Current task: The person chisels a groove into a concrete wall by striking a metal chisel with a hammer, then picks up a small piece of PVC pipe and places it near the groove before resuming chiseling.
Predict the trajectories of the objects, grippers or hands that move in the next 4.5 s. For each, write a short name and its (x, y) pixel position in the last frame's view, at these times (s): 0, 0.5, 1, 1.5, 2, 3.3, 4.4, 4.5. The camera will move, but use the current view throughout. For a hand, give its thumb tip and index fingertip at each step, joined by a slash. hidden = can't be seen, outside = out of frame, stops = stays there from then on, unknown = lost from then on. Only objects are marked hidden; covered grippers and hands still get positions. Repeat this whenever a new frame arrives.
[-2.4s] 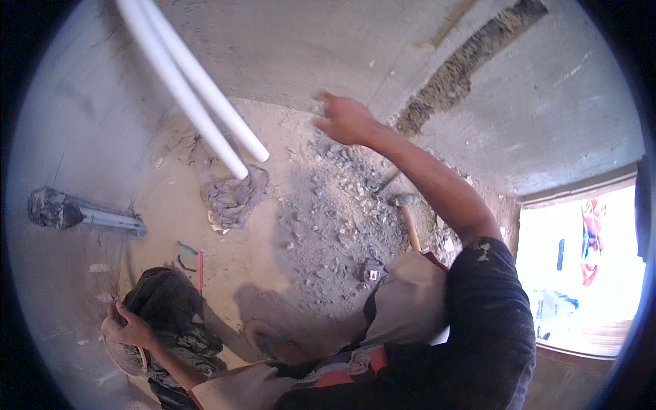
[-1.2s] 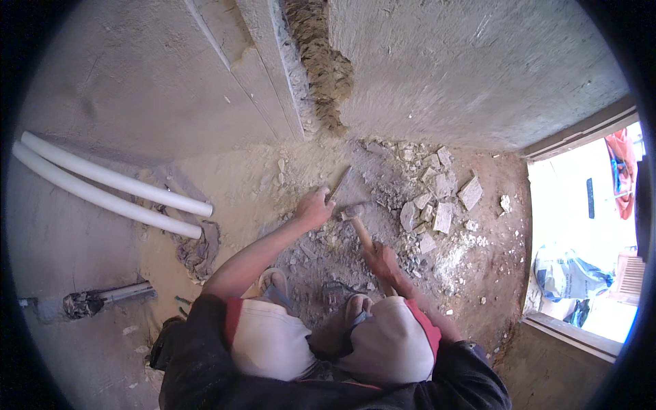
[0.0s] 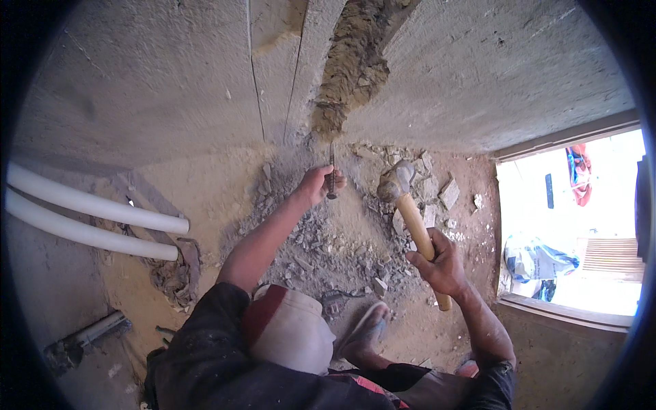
wooden-handled hammer: (414, 223) (509, 219) (380, 194) (366, 189) (442, 227) (378, 190) stops
ribbed metal chisel: (332, 172) (339, 163) (342, 158) (330, 150) (346, 148) stops
left hand: (331, 166)/(337, 170) (333, 147)/(337, 149) (337, 143)/(341, 144) (333, 137)/(337, 135) (339, 136)/(346, 137) (335, 137)/(343, 140) (337, 136)/(346, 137) (339, 135)/(348, 136)
right hand: (410, 257)/(418, 241) (460, 240)/(463, 212) (368, 214)/(375, 214) (364, 204)/(368, 204) (383, 209)/(391, 202) (372, 201)/(371, 205) (381, 200)/(383, 201) (379, 200)/(381, 203)

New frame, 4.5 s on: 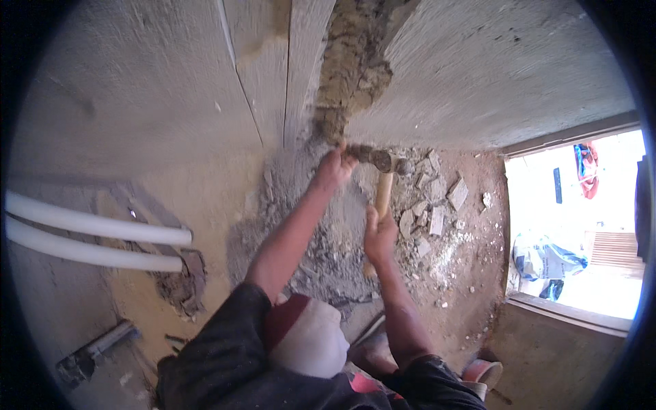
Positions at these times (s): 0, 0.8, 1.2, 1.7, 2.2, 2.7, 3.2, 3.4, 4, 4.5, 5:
wooden-handled hammer: (382, 198) (507, 195) (391, 203) (396, 218) (401, 216) (466, 236) (385, 238) (464, 241) (468, 233) (423, 224) (391, 224)
ribbed metal chisel: (346, 151) (341, 144) (346, 156) (327, 191) (331, 182) (349, 178) (348, 173) (347, 170) (349, 166) stops
left hand: (341, 137)/(351, 138) (332, 136)/(343, 136) (336, 146)/(341, 148) (322, 176)/(329, 182) (333, 168)/(336, 174) (348, 162)/(351, 165) (345, 160)/(352, 163) (343, 158)/(350, 162) (346, 154)/(354, 157) stops
right hand: (385, 209)/(387, 210) (476, 211)/(458, 203) (382, 214)/(384, 221) (387, 226)/(383, 238) (391, 225)/(388, 235) (445, 239)/(446, 238) (370, 240)/(373, 239) (439, 238)/(440, 241) (441, 232)/(442, 235) (403, 231)/(405, 232) (377, 229)/(380, 229)

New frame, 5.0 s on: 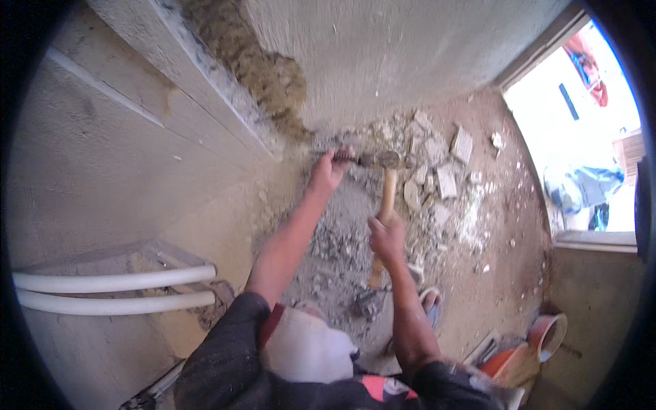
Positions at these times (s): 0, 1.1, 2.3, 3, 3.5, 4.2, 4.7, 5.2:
wooden-handled hammer: (386, 203) (401, 212) (395, 222) (398, 217) stops
ribbed metal chisel: (337, 157) (344, 154) (319, 203) (353, 196) (364, 200) (372, 201) stops
left hand: (331, 145)/(340, 144) (334, 146)/(345, 146) (317, 191)/(322, 194) (336, 175)/(324, 171) (343, 181)/(334, 166) (321, 176)/(307, 164) (302, 174)/(295, 154) (270, 194)/(266, 192)
right hand: (380, 212)/(384, 211) (398, 217)/(403, 217) (386, 235)/(390, 235) (355, 219)/(355, 218) (378, 220)/(377, 225) (380, 218)/(379, 218) stops

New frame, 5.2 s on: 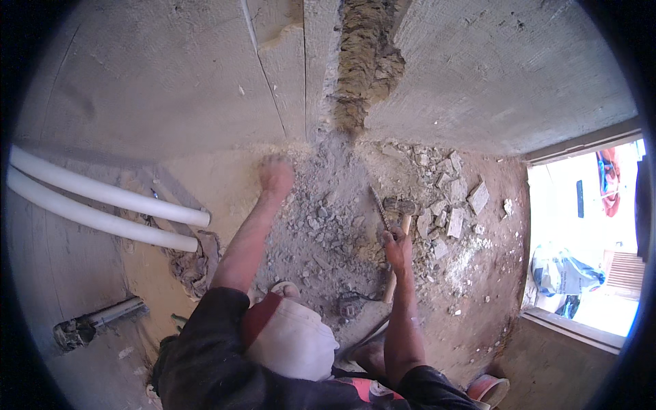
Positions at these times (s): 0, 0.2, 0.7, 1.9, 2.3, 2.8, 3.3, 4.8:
wooden-handled hammer: (403, 236) (403, 236) (403, 236) (392, 242) (381, 244) (390, 239) (406, 227) (409, 216)
ribbed metal chisel: (382, 213) (383, 214) (387, 209) (328, 139) (332, 158) (337, 163) (343, 161) (351, 147)
left hand: (294, 168)/(290, 164) (311, 168)/(307, 159) (355, 185)/(348, 166) (333, 141)/(334, 133) (334, 155)/(339, 146) (339, 157)/(339, 156) (340, 151)/(344, 151) (346, 138)/(352, 141)
right hand: (387, 234)/(389, 229) (386, 233)/(388, 233) (392, 233)/(393, 235) (388, 239)/(396, 237) (382, 232)/(379, 235) (380, 235)/(383, 236) (394, 229)/(400, 227) (393, 221)/(400, 218)

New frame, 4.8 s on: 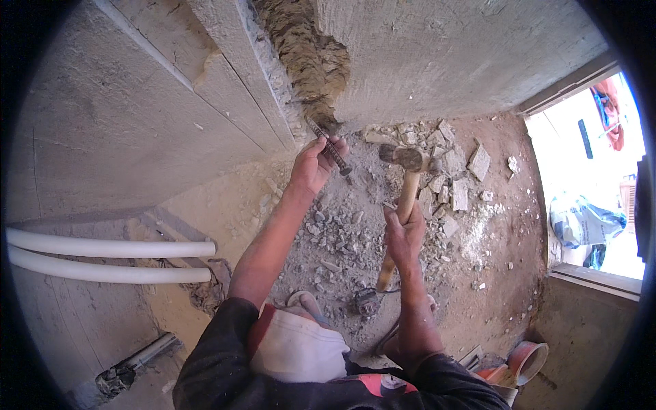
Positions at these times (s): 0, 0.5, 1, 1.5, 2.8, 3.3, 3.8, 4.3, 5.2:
wooden-handled hammer: (405, 203) (452, 191) (467, 192) (393, 193) (364, 206) (397, 207) (457, 187) (399, 193) (416, 192)
ribbed metal chisel: (329, 147) (332, 143) (339, 127) (340, 123) (312, 135) (335, 143) (338, 132) (337, 138) (342, 189)
left hand: (322, 139)/(329, 139) (323, 131)/(330, 133) (331, 116)/(336, 116) (333, 112)/(335, 112) (305, 131)/(311, 130) (329, 130)/(335, 135) (327, 119)/(337, 125) (329, 122)/(336, 126) (348, 183)/(349, 186)
right hand: (388, 212)/(396, 207) (427, 196)/(435, 194) (446, 197)/(454, 191) (397, 199)/(401, 196) (362, 218)/(370, 211) (385, 216)/(392, 211) (436, 196)/(445, 186) (387, 199)/(396, 196) (404, 197)/(411, 195)

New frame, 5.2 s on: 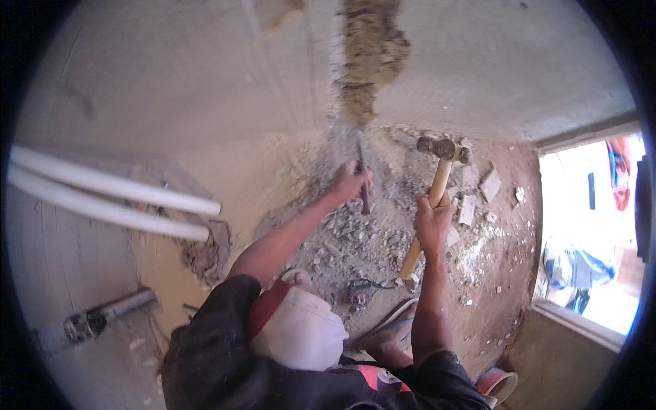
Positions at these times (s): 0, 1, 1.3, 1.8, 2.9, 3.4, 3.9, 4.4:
wooden-handled hammer: (435, 194) (400, 223) stops
ribbed metal chisel: (363, 176) (346, 223) stops
black plastic bag: hidden (192, 369) (192, 369) (195, 370) (195, 368) (190, 358) (196, 365) (199, 352)
left hand: (369, 173)/(369, 176) (216, 324)/(207, 321) (244, 345)/(231, 343) (202, 381)/(201, 388) (180, 384)/(181, 382) (181, 371)/(181, 370) (191, 337)/(190, 342) (184, 365)/(179, 375)
right hand: (421, 196)/(427, 197) (440, 247)/(443, 238) (406, 240)/(407, 235) (388, 229)/(386, 217) (390, 221)/(390, 206) (432, 201)/(433, 192) (431, 189)/(432, 184) (419, 196)/(417, 188)

